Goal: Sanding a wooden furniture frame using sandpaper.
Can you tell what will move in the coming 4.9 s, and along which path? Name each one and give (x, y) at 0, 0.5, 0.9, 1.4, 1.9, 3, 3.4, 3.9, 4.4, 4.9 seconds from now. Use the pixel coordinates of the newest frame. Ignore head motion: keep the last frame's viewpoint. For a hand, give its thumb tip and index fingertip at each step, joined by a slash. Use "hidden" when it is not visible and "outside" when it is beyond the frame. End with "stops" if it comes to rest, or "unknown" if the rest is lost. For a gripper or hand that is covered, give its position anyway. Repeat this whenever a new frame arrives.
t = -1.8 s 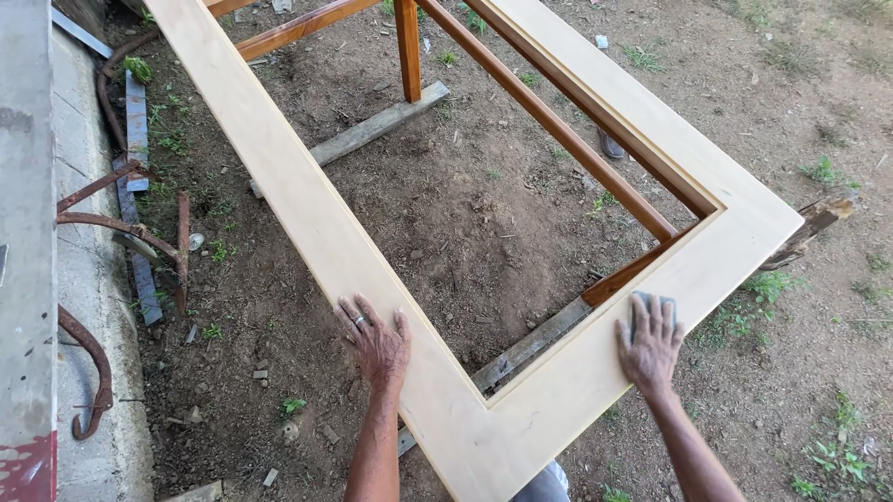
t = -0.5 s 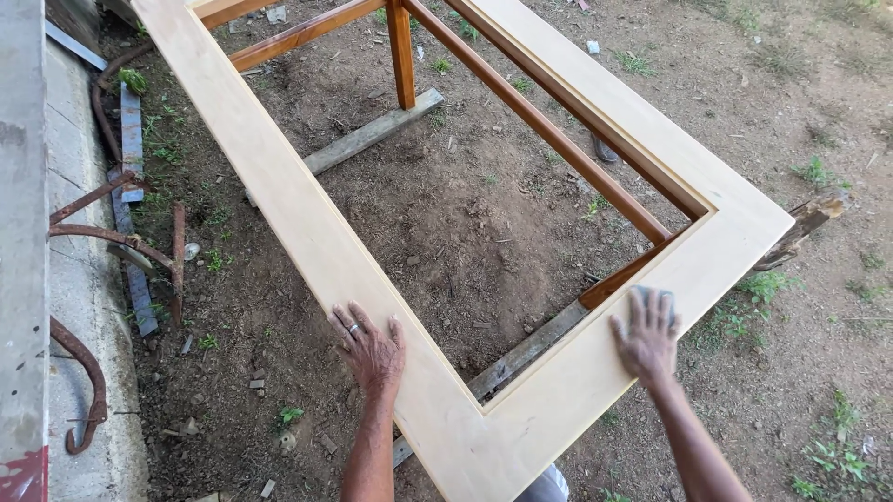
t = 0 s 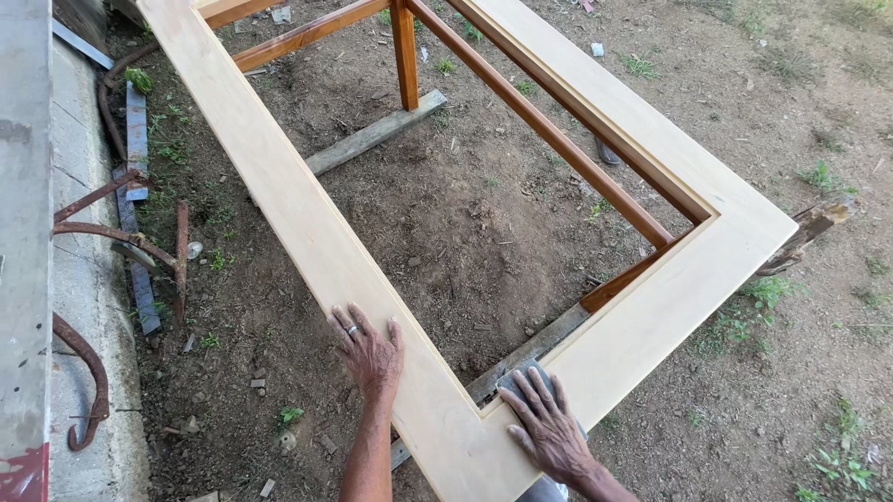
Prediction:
gray folded sandpaper: (530, 392) (646, 299) (597, 332) (540, 376) (636, 299) (651, 303) (658, 294) (657, 289) (640, 289) (552, 364)
left hand: (390, 321)/(348, 305) (390, 321)/(347, 305) (390, 320)/(348, 305) (389, 319)/(348, 303) (389, 322)/(346, 306) (392, 323)/(350, 309) (390, 323)/(350, 306) (387, 326)/(347, 311) (417, 336)/(374, 320) (410, 344)/(365, 327)
right hand: (506, 424)/(505, 383) (617, 310)/(624, 280) (564, 351)/(579, 317) (525, 416)/(517, 378) (608, 305)/(628, 278) (632, 309)/(644, 279) (638, 301)/(652, 276) (636, 299)/(650, 274) (620, 296)/(641, 270) (542, 403)/(532, 355)

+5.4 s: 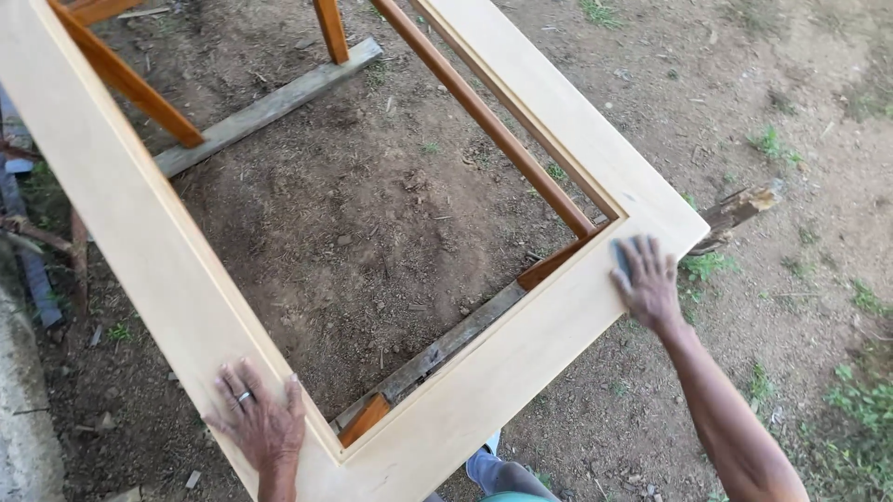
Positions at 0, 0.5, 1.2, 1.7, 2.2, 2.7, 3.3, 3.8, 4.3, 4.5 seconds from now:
gray folded sandpaper: (636, 259) (506, 354) (634, 252) (415, 421) (551, 299) (533, 298) (558, 321) (583, 285) (505, 347) (581, 264)
left hand: (295, 379)/(240, 362) (295, 381)/(242, 366) (298, 380)/(235, 375) (295, 383)/(232, 376) (288, 382)/(221, 378) (286, 376)/(221, 372) (281, 382)/(217, 375) (280, 380)/(215, 376) (274, 370)/(209, 366) (271, 373)/(203, 373)
right hand: (607, 276)/(617, 239) (480, 401)/(487, 346) (612, 260)/(625, 231) (405, 467)/(390, 419) (539, 324)/(531, 291) (512, 319)/(514, 282) (542, 348)/(538, 307) (551, 299)/(576, 263) (492, 385)/(487, 338) (556, 290)/(565, 251)

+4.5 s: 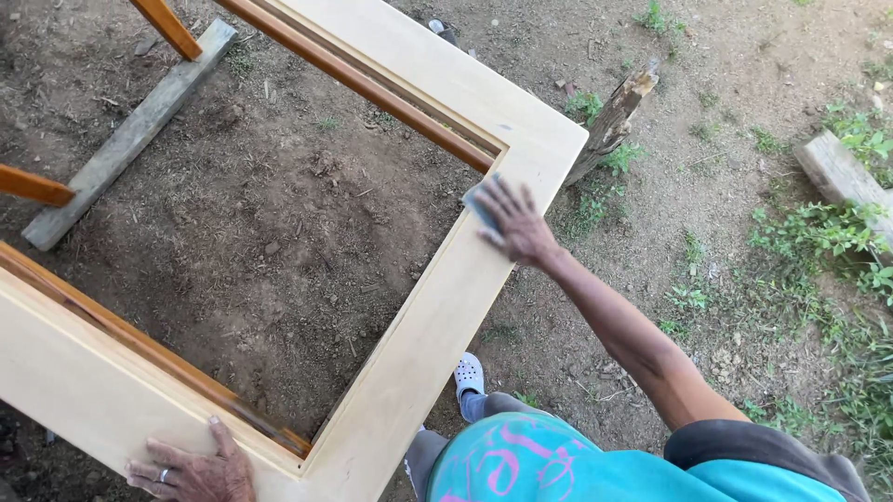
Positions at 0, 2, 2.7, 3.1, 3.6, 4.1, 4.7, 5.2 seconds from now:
gray folded sandpaper: (491, 205) (499, 136) (518, 172) (459, 116) (419, 78) (484, 125) (420, 78) (429, 115)
left hand: (217, 417)/(142, 445) (366, 408)/(336, 398) (376, 349)/(358, 345) (385, 346)/(367, 344) (392, 345)/(375, 347) (405, 320)/(392, 331) (429, 269)/(421, 288) (409, 270)/(420, 300)
right hand: (475, 237)/(473, 196) (483, 153)/(485, 119) (508, 197)/(509, 161) (452, 139)/(445, 103) (408, 95)/(402, 61) (499, 160)/(490, 130) (407, 102)/(399, 69) (437, 145)/(408, 119)

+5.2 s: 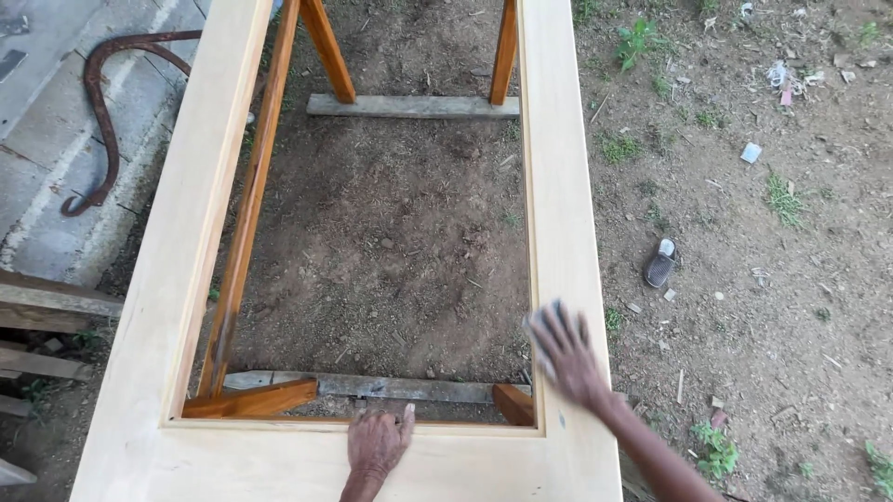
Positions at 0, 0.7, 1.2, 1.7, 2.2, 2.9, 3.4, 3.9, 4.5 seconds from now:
gray folded sandpaper: (551, 332) (545, 316) (565, 320) (596, 382) (580, 231) (576, 422) (548, 263) (541, 390) (531, 251)
left hand: (410, 408)/(393, 436) (411, 405)/(395, 438) (407, 403)/(393, 428) (406, 398)/(397, 413) (408, 400)/(398, 420) (402, 393)/(391, 417) stops
right hand: (533, 357)/(531, 317) (527, 337)/(523, 301) (539, 345)/(543, 307) (567, 407)/(576, 366) (552, 240)/(564, 208) (556, 458)/(556, 413) (527, 287)/(523, 253) (533, 427)/(520, 388) (513, 271)/(510, 251)

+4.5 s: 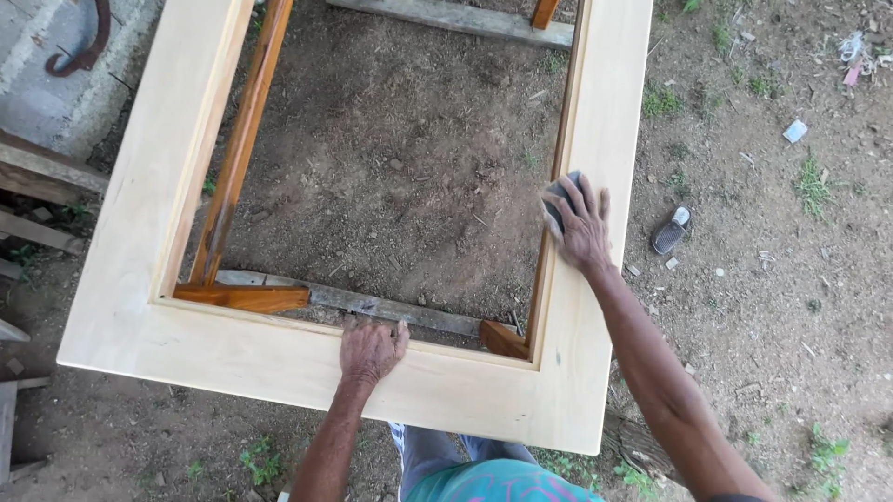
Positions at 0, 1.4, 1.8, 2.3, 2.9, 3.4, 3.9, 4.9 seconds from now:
gray folded sandpaper: (565, 202) (613, 211) (595, 396) (605, 264) (562, 307) (549, 344) (556, 314) (552, 296)
right hand: (541, 220)/(542, 198) (590, 216)/(623, 189) (572, 405)/(606, 374) (580, 274)/(606, 242) (547, 330)/(554, 294) (546, 373)/(533, 338) (544, 339)/(545, 303) (534, 320)/(542, 284)

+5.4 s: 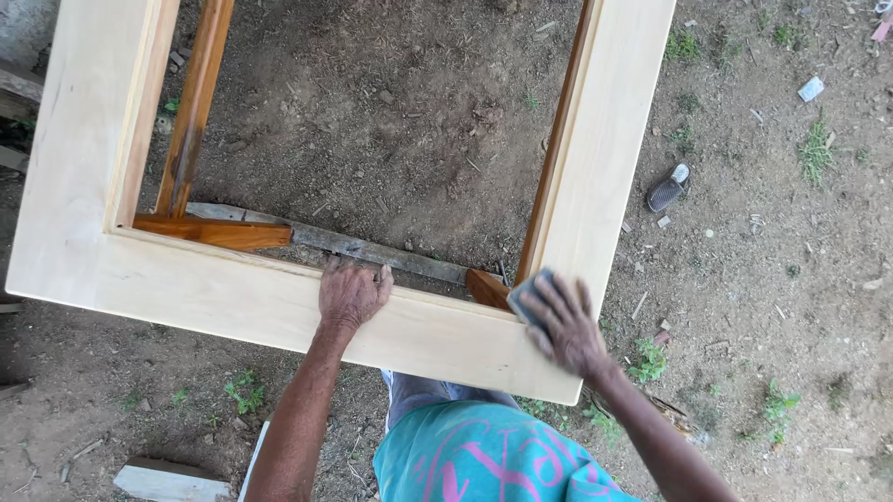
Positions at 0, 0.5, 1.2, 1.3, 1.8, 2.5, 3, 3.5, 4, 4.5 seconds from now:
gray folded sandpaper: (537, 298) (611, 135) (546, 334) (564, 289) (607, 231) (610, 218) (615, 164) (524, 338) (572, 192) (519, 331)
right hand: (528, 329)/(525, 292) (582, 147)/(604, 114) (538, 369)/(527, 334) (551, 321)/(546, 286) (582, 241)/(620, 209) (589, 229)/(626, 197) (591, 176)/(624, 142) (519, 369)/(517, 327) (553, 211)/(576, 172) (515, 363)/(512, 320)

